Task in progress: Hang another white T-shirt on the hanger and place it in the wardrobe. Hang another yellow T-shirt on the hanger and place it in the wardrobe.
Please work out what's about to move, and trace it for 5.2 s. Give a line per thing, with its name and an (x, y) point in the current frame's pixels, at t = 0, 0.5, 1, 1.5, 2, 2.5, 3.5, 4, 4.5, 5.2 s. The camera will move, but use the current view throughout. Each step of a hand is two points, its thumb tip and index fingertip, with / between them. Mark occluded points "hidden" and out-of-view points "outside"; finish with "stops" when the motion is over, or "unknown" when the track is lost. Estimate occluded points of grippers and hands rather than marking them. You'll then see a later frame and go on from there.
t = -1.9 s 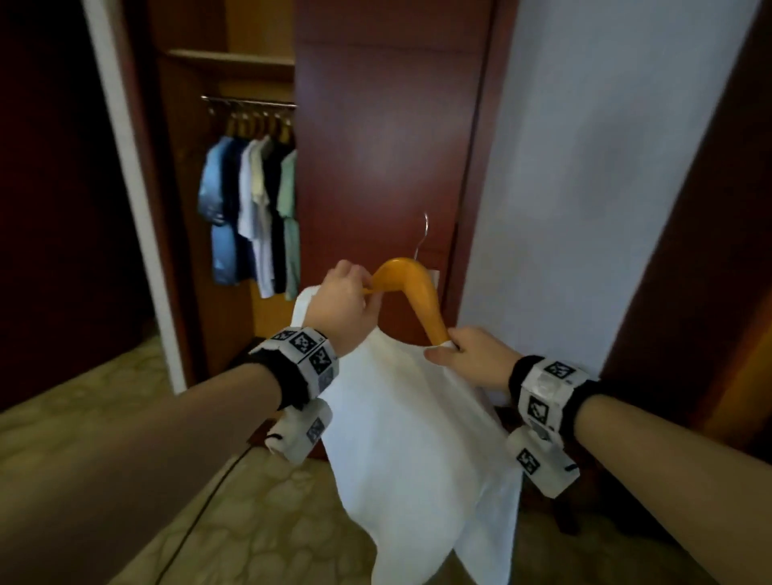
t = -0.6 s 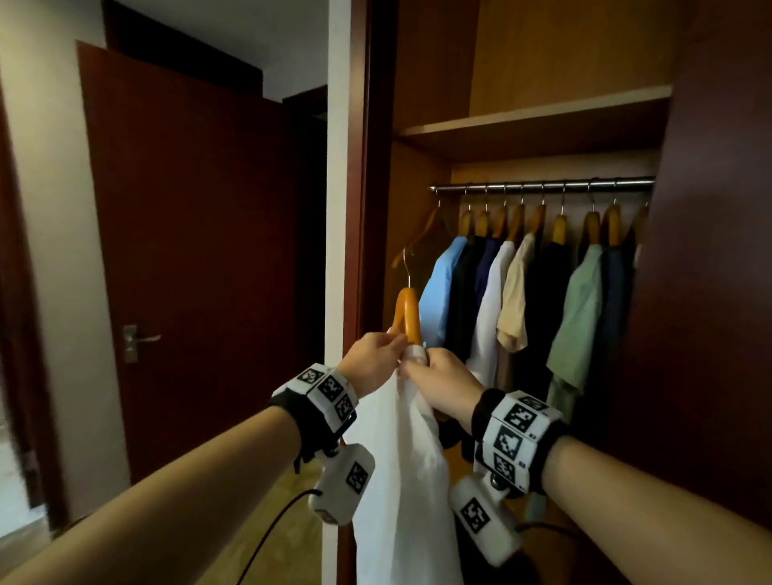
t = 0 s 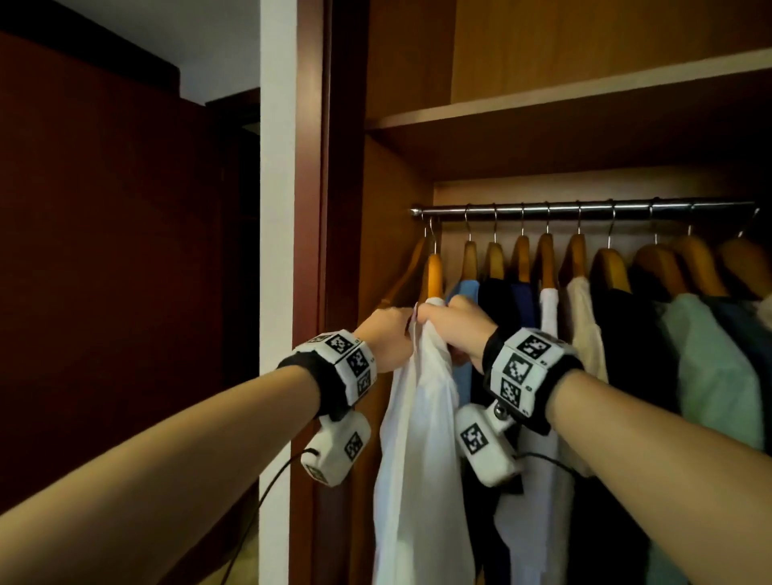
white T-shirt: (422, 464) (441, 381) (436, 387) (426, 436) (426, 436) (426, 436) hidden hidden hidden hidden
wooden hanger: (434, 275) (443, 241) (432, 249) (396, 248) (396, 248) hidden hidden hidden hidden hidden
wooden hanger: (415, 259) (419, 253) (419, 244) (419, 245) (454, 319) hidden hidden hidden hidden hidden
left hand: (408, 331)/(419, 322) (408, 299)/(402, 291) (416, 286)/(413, 280) (408, 294)/(408, 280) (430, 341)/(424, 317) unknown
right hand: (418, 312)/(429, 319) (437, 267)/(447, 268) (429, 272)/(447, 277) (399, 264)/(403, 283) (442, 389)/(449, 414) unknown

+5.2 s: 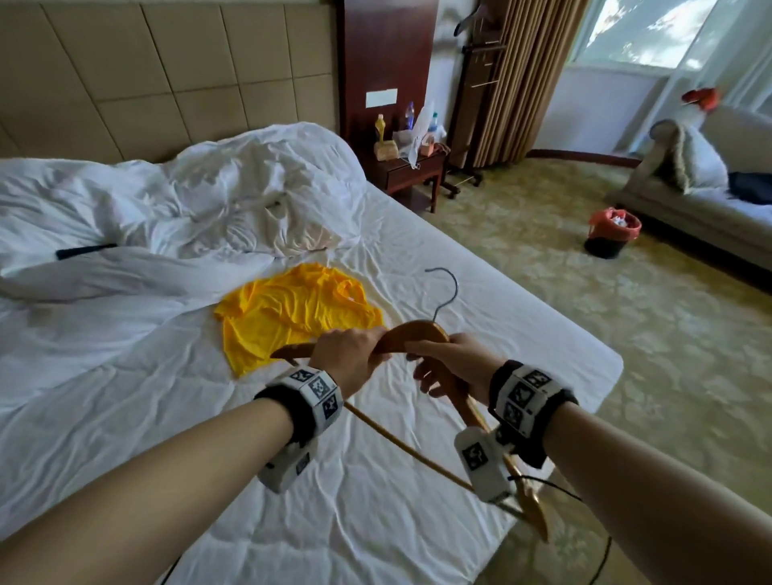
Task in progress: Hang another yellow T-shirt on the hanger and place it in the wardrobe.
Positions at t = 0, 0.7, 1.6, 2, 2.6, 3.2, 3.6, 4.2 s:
wooden hanger: (420, 338) (424, 316) (407, 306) (390, 253) (483, 122) (559, 199) (616, 118) (483, 147)
yellow T-shirt: (293, 311) (304, 305) (302, 312) (364, 324) (414, 322) (385, 364) (340, 331) (324, 307)
left hand: (392, 346)/(388, 329) (372, 317)/(372, 301) (386, 316)/(389, 315) (384, 264)/(386, 249) (359, 328)/(346, 328) (331, 266)/(312, 267) (359, 257)/(345, 253) (321, 218)/(307, 217)
right hand: (406, 348)/(411, 365) (425, 307)/(419, 324) (400, 319)/(403, 303) (387, 272)/(381, 250) (485, 160)/(469, 109) (556, 230)/(537, 196) (582, 158)/(589, 132) (452, 178)/(457, 156)

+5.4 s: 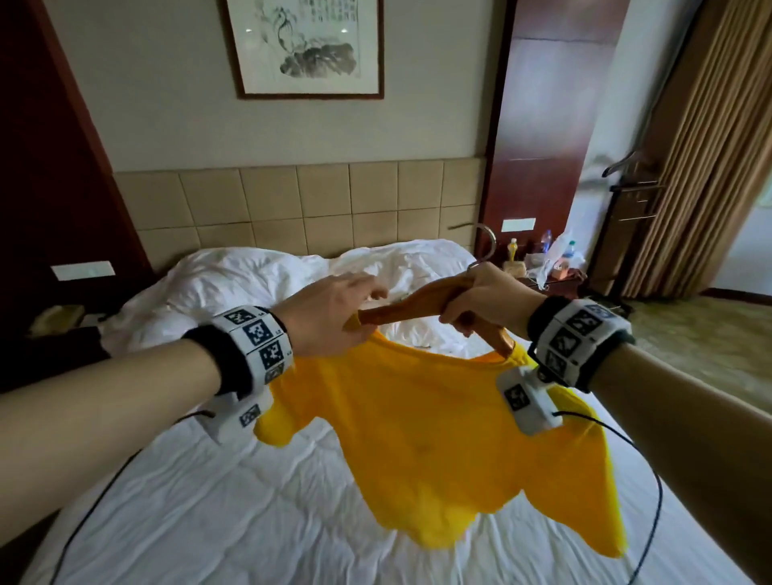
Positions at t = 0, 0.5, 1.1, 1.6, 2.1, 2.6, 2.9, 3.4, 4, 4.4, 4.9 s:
wooden hanger: (446, 296) (294, 286) outside hidden hidden hidden hidden hidden hidden hidden hidden
yellow T-shirt: (428, 428) (292, 447) outside hidden hidden hidden hidden hidden hidden hidden hidden
left hand: (374, 325)/(386, 300) (230, 331)/(221, 316) outside unknown
right hand: (449, 320)/(440, 312) (336, 337)/(339, 341) outside unknown

